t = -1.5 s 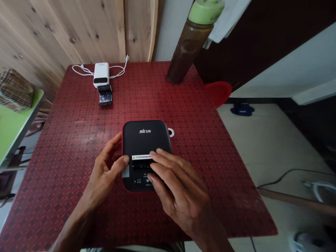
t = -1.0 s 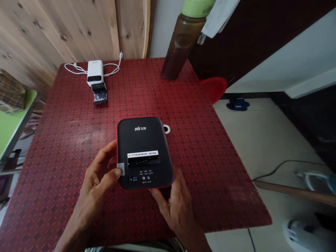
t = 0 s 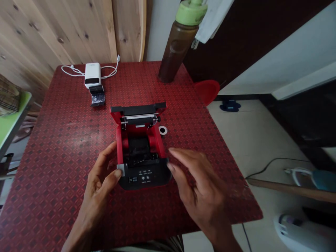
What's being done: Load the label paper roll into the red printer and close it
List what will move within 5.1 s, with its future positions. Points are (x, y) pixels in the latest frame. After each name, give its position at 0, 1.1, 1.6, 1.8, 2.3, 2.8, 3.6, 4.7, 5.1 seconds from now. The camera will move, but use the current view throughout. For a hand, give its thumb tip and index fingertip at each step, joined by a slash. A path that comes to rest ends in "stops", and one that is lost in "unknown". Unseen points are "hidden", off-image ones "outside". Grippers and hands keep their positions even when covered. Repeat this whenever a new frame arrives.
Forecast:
black label roll with thick white end: (139, 147) (191, 141) (174, 165) stops
black label roll with thin white end: (163, 131) (163, 131) (163, 131) (163, 131) (164, 132) (231, 144) (137, 140) (137, 144) hidden
left hand: (120, 165)/(117, 143) (120, 165)/(118, 144) (119, 163)/(117, 144) (118, 164)/(116, 145) (120, 164)/(118, 144) (120, 164)/(118, 145) (120, 165)/(119, 145) (108, 140)/(109, 126) (118, 123)/(121, 124)
right hand: (169, 166)/(164, 153) (178, 145)/(182, 140) (169, 169)/(168, 163) (172, 174)/(169, 159) (161, 139)/(159, 130) (205, 154)/(205, 134) (146, 143)/(137, 136) (146, 157)/(141, 171) (155, 172)/(142, 170)

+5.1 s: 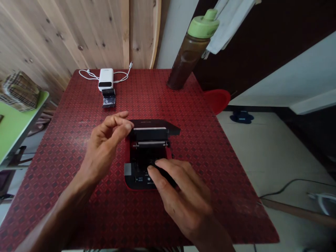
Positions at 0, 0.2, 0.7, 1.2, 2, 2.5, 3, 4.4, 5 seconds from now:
black label roll with thin white end: hidden hidden hidden hidden hidden (146, 144) hidden (172, 138) (171, 137)
left hand: (130, 123)/(132, 124) (133, 146)/(127, 128) (134, 150)/(130, 133) (126, 162)/(126, 145) (130, 159)/(127, 143) (127, 162)/(126, 144) stops
right hand: (162, 174)/(149, 170) (159, 172)/(150, 169) (157, 170)/(150, 166) (180, 191)/(182, 178) (169, 186)/(178, 174) (185, 174)/(180, 162) (142, 139)/(134, 137) (171, 143)/(170, 138) (179, 177)/(179, 164)

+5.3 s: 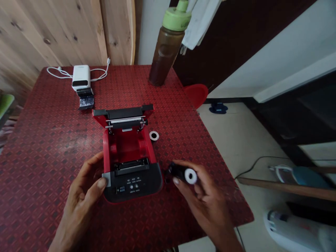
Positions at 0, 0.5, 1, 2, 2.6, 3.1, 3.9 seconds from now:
black label roll with thick white end: (185, 174) (125, 154) (124, 149) (117, 152) (123, 156) hidden hidden
left hand: (105, 171)/(105, 153) (105, 174)/(108, 154) (105, 175)/(108, 156) (106, 175)/(107, 155) (85, 121)/(99, 116) (109, 161)/(102, 139) (105, 166)/(104, 142)
right hand: (176, 177)/(175, 165) (136, 159)/(126, 156) (137, 149)/(125, 146) (126, 159)/(124, 169) (138, 174)/(130, 182) (143, 177)/(134, 182) (151, 198)/(144, 191)

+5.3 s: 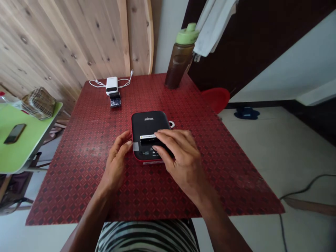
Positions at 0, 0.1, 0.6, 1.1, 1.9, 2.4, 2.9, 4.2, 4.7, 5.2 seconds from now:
black label roll with thick white end: hidden hidden hidden hidden hidden (145, 129) (147, 129) (179, 142) stops
black label roll with thin white end: (172, 125) (172, 125) (172, 125) (172, 125) (172, 125) (172, 125) (172, 125) (172, 125) (192, 116) (160, 127)
left hand: (131, 140)/(132, 131) (129, 139)/(131, 132) (135, 139)/(135, 132) (138, 142)/(136, 133) (137, 142)/(135, 133) (138, 141)/(135, 133) (137, 141)/(134, 134) (140, 137)/(134, 132) (138, 139)/(134, 132) (138, 141)/(136, 132)
right hand: (158, 144)/(156, 136) (155, 142)/(153, 136) (155, 138)/(151, 142) (157, 139)/(151, 139) (166, 136)/(160, 132) (153, 127)/(147, 125) (148, 131)/(144, 132) (190, 136)/(183, 127) (184, 122)/(184, 116) (167, 136)/(155, 133)

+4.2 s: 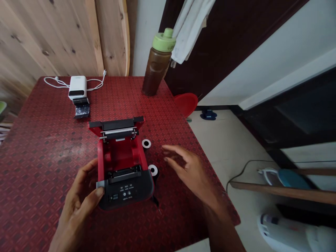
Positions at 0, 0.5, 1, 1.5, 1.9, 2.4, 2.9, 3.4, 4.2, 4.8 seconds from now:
black label roll with thin white end: (146, 144) (166, 141) (127, 172) (120, 154) (120, 154) (121, 154) (114, 156) (116, 162) stops
left hand: (105, 177)/(101, 159) (103, 179)/(101, 160) (103, 181)/(103, 160) (104, 182)/(103, 160) (104, 182)/(103, 160) (103, 182)/(103, 160) (101, 179)/(102, 160) (85, 122)/(99, 129) (107, 165)/(104, 146) (103, 180)/(101, 156)
right hand: (164, 158)/(157, 147) (158, 147)/(158, 139) (135, 189)/(122, 178) (128, 156)/(116, 154) (127, 152)/(117, 153) (128, 152)/(120, 153) (124, 171)/(118, 178) (133, 197)/(123, 185) (132, 191)/(123, 178) (153, 191)/(153, 172)

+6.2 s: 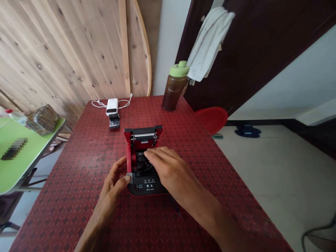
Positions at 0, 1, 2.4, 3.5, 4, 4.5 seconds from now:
black label roll with thick white end: (174, 175) (174, 175) (174, 175) (192, 167) (143, 157) (142, 157)
black label roll with thin white end: (142, 160) hidden (171, 148) (167, 150) hidden hidden
right hand: (154, 159)/(144, 159) (141, 153)/(137, 156) (169, 149)/(175, 146) (191, 175)/(185, 164) (149, 158)/(144, 160) (149, 157)/(139, 159)

